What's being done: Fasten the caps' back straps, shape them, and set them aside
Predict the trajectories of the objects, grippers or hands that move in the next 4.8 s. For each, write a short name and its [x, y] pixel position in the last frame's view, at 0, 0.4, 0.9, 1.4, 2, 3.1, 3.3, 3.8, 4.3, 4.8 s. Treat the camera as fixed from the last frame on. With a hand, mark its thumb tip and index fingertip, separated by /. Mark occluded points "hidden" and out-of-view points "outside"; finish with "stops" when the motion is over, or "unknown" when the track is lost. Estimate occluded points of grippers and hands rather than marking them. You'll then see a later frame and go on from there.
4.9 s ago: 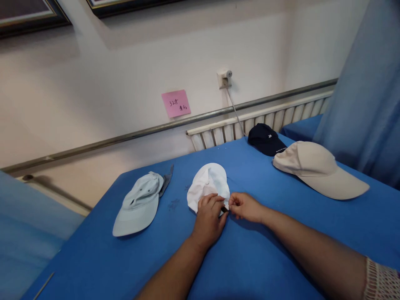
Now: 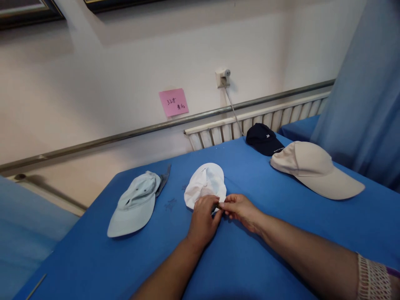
right hand: [218, 205]/[222, 206] [220, 205]/[223, 205] [223, 197]/[227, 199] [223, 199]/[227, 203] [225, 198]/[227, 201] [224, 202]/[227, 203] [224, 202]/[228, 204] [223, 199]/[227, 200] stops

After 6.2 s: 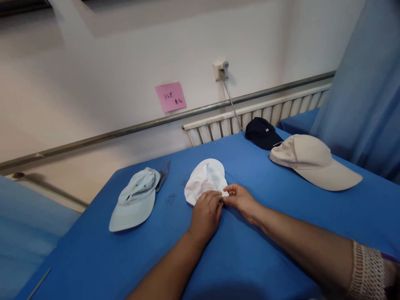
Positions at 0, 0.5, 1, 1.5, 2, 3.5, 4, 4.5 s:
left hand: [223, 203]/[225, 198] [223, 204]/[225, 197] [220, 202]/[222, 197] [216, 200]/[217, 192] [215, 198]/[216, 200] [220, 200]/[222, 198] [221, 196]/[219, 199] [221, 196]/[218, 199]
right hand: [222, 201]/[225, 190] [222, 194]/[227, 192] [222, 194]/[223, 196] [217, 200]/[221, 197] [217, 199]/[222, 198] [220, 195]/[224, 200] stops

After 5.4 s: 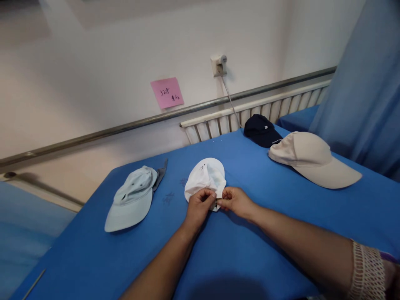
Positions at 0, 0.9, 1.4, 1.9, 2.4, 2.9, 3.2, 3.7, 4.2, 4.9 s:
white baseball cap with black logo: [206, 182] [208, 187] [212, 194] [215, 194] [218, 199] [219, 205] [216, 201] [214, 206] [216, 208] [218, 210]
left hand: [217, 194]/[215, 198] [200, 190]/[194, 179] [202, 190]/[205, 188] [195, 187]/[199, 185] [214, 199]/[215, 191] [214, 199]/[215, 197] [199, 191]/[199, 185] [193, 194]/[197, 194] [207, 198]/[211, 191] [211, 194]/[211, 191]
right hand: [214, 203]/[222, 201] [224, 191]/[223, 191] [222, 191]/[225, 192] [227, 182]/[232, 183] [219, 194]/[216, 196] [219, 193]/[217, 194] [221, 192]/[223, 193] [219, 200]/[213, 201] [217, 206]/[211, 198] [219, 198]/[218, 200]

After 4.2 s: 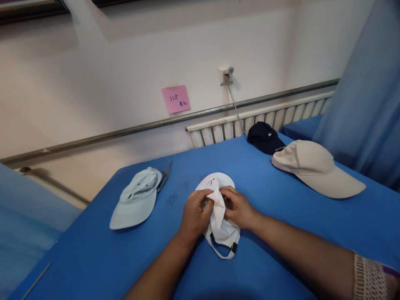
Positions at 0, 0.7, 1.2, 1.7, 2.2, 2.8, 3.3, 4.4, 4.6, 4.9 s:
white baseball cap with black logo: [219, 211] [220, 213] [216, 210] [221, 210] [221, 209] [210, 208] [215, 210] [213, 212] [203, 210] [200, 209]
left hand: [210, 201]/[215, 194] [215, 196]/[214, 194] [198, 191]/[202, 192] [204, 201]/[198, 207] [203, 203]/[204, 200] [188, 193]/[187, 193] [209, 214]/[198, 210] [203, 216]/[202, 217] [188, 209]/[190, 207] [178, 205]/[182, 206]
right hand: [220, 209]/[214, 200] [222, 202]/[221, 203] [227, 192]/[227, 191] [230, 187]/[233, 191] [229, 189]/[231, 192] [228, 194]/[228, 199] [226, 196]/[227, 202] [226, 197]/[227, 201] [228, 200]/[228, 205] [227, 194]/[222, 184]

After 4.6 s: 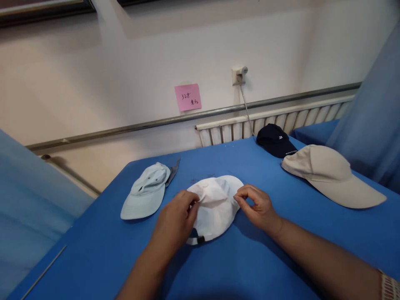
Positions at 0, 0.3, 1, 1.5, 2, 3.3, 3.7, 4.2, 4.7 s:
white baseball cap with black logo: [212, 207] [209, 205] [219, 197] [217, 206] [220, 227] [235, 224] [236, 227] [235, 222] [238, 224]
left hand: [198, 203]/[199, 203] [188, 199]/[192, 201] [184, 190]/[188, 189] [201, 197]/[193, 206] [202, 196]/[197, 204] [213, 208]/[217, 200] [220, 216]/[223, 214] [204, 199]/[203, 201] [224, 212]/[226, 210]
right hand: [238, 199]/[238, 203] [235, 193]/[231, 182] [237, 195]/[235, 197] [230, 203]/[228, 199] [228, 215]/[230, 218] [239, 196]/[240, 198] [237, 200]/[238, 202] [242, 192]/[244, 196] [239, 195]/[242, 199]

